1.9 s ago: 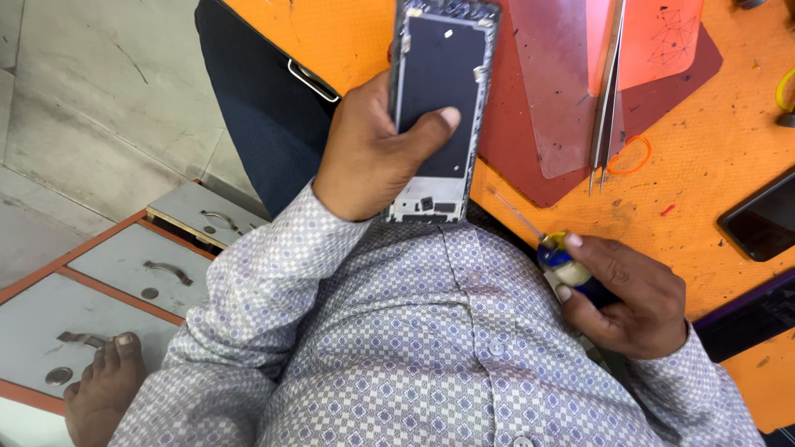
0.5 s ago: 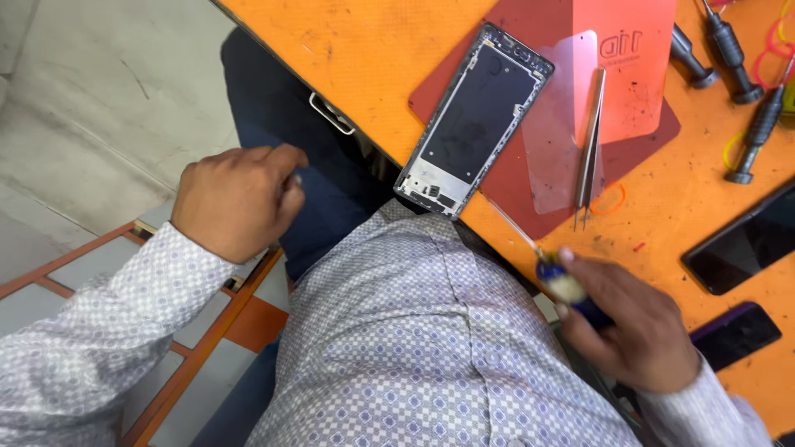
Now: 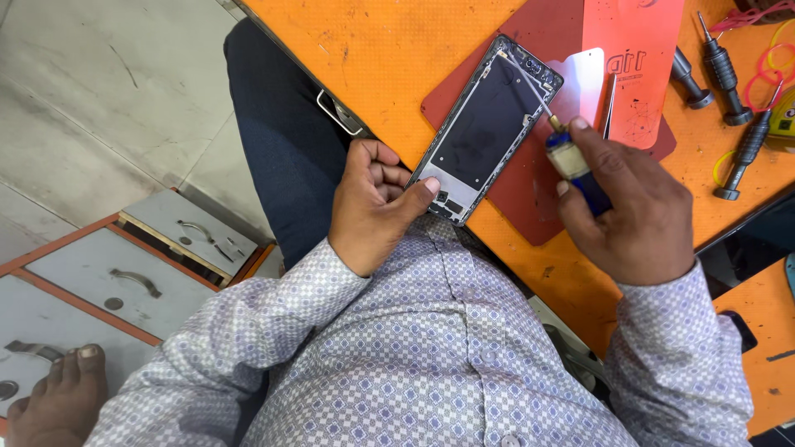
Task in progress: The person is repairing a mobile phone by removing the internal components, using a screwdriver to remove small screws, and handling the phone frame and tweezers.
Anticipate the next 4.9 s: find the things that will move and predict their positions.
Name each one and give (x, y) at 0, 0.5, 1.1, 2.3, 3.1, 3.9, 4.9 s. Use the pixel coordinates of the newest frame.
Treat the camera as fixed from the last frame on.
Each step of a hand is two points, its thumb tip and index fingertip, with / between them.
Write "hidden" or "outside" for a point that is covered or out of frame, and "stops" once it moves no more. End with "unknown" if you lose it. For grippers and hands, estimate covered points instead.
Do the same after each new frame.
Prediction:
black phone frame: (482, 129) (480, 138) (490, 143) (455, 191) stops
blue and yellow rotary tool with long metal tip: (568, 159) (576, 152) (567, 157) (546, 202) (542, 212) (535, 221) (529, 222)
left hand: (431, 182)/(399, 161) (442, 178)/(438, 160) (469, 175)/(468, 173) (422, 154)/(487, 184) (418, 153)/(485, 183) (402, 138)/(487, 176) (399, 135)/(487, 170)
right hand: (569, 185)/(578, 123) (581, 178)/(584, 111) (573, 183)/(570, 119) (552, 224)/(548, 167) (549, 235)/(539, 178) (547, 246)/(538, 187) (540, 247)/(529, 186)

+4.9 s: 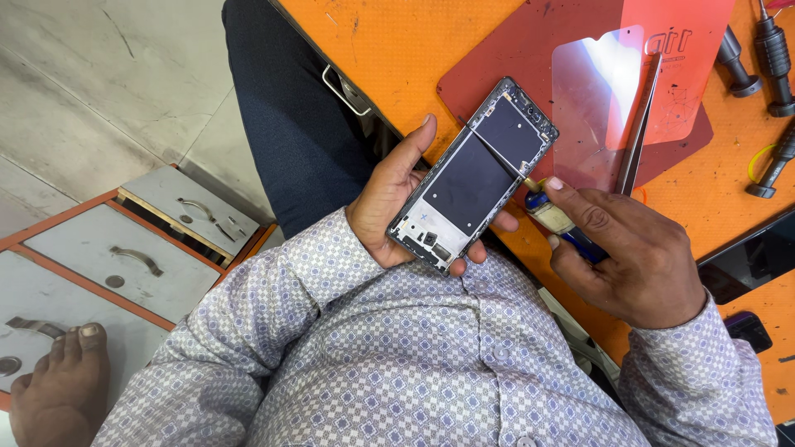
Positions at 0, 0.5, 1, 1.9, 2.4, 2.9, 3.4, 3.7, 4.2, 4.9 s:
blue and yellow rotary tool with long metal tip: (550, 217) (554, 216) (554, 221) (550, 226) (548, 232) (549, 233) (548, 233) (544, 235) (549, 236) (548, 241)
right hand: (559, 244)/(555, 180) (566, 242)/(561, 179) (566, 246)/(559, 184) (565, 253)/(555, 192) (558, 259)/(553, 195) (554, 257)/(552, 196) (557, 258)/(553, 197) (549, 257)/(549, 198) (556, 260)/(553, 199) (556, 267)/(553, 206)

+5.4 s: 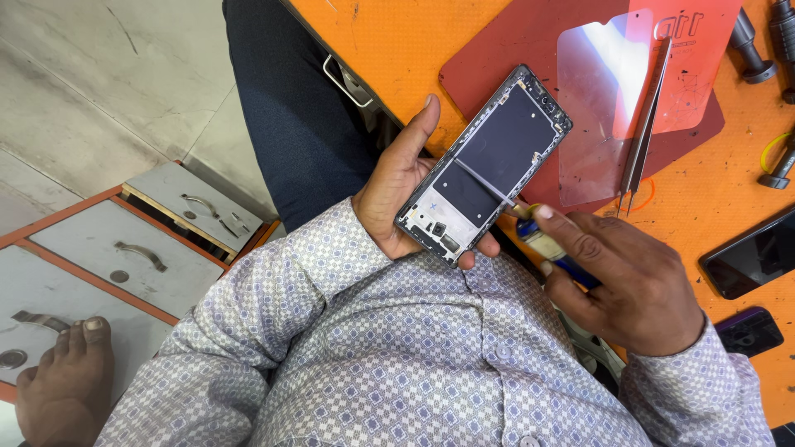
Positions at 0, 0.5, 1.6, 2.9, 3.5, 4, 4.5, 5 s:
black phone frame: (483, 165) (482, 165) (491, 167) (585, 215) (543, 156) (456, 98) (495, 180) (497, 178)
blue and yellow rotary tool with long metal tip: (543, 243) (526, 257) (507, 296) (503, 333) (503, 333) (662, 279) (556, 307) (538, 321)
left hand: (416, 99)/(516, 160) (415, 99)/(517, 158) (461, 137)/(513, 157) (529, 178)/(602, 232) (456, 153)/(579, 176) (389, 89)/(492, 97) (459, 150)/(520, 183) (465, 155)/(521, 178)
right hand: (553, 265)/(548, 206) (544, 285)/(532, 223) (534, 316)/(511, 265) (593, 322)/(618, 326) (523, 322)/(523, 264) (760, 283)/(629, 238) (554, 331)/(566, 258) (541, 348)/(540, 282)

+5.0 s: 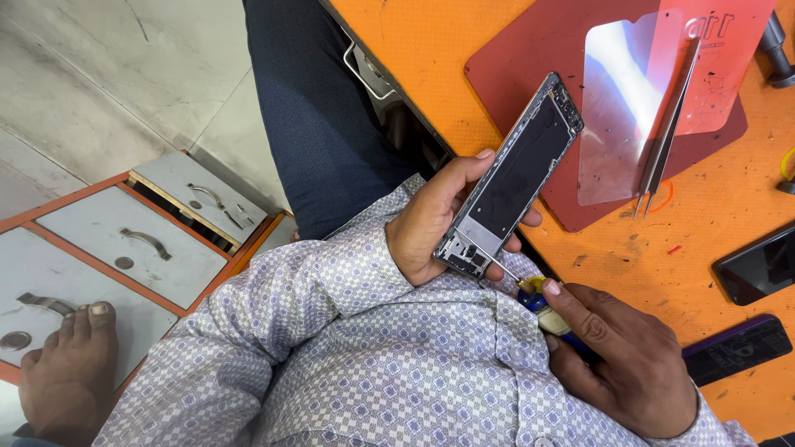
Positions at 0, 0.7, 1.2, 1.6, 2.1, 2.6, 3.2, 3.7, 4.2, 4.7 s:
black phone frame: (509, 176) (511, 176) (514, 171) (513, 167) (515, 157) (512, 121) (464, 58) (473, 55) (469, 50) (498, 80)
blue and yellow rotary tool with long metal tip: (550, 318) (557, 323) (556, 335) (557, 333) (550, 342) (549, 321) (539, 322) (544, 327) (548, 336) (546, 325)
left hand: (479, 152)/(532, 177) (483, 155)/(531, 182) (486, 155)/(530, 181) (484, 153)/(529, 174) (478, 145)/(535, 163) (457, 120)/(532, 132) (401, 90)/(507, 42) (402, 85)/(515, 24) (396, 86)/(504, 45) (427, 104)/(533, 87)
right hand: (548, 347)/(549, 280) (554, 353)/(561, 287) (555, 369)/(557, 301) (559, 366)/(561, 300) (555, 376)/(546, 306) (535, 352)/(553, 282) (517, 344)/(544, 279) (522, 346)/(552, 284) (527, 358)/(551, 291) (523, 347)/(552, 279)

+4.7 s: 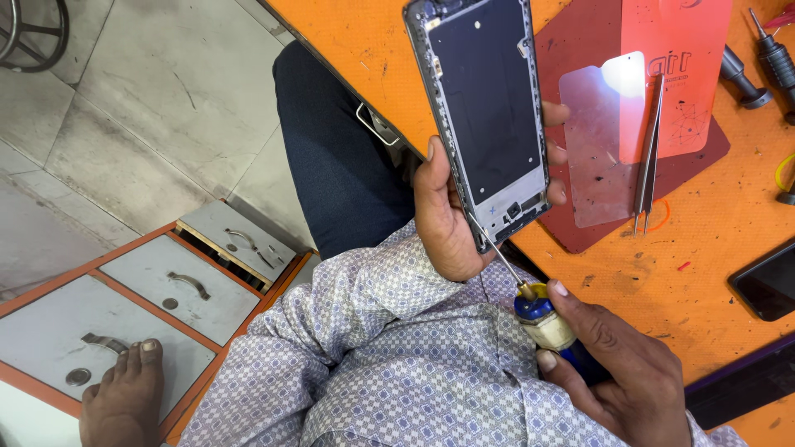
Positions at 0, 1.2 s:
black phone frame: (484, 114) (552, 151)
blue and yellow rotary tool with long metal tip: (548, 329) (581, 271)
left hand: (425, 139)/(517, 118) (486, 170)/(565, 169)
right hand: (537, 357)/(558, 288) (571, 300)/(603, 225)

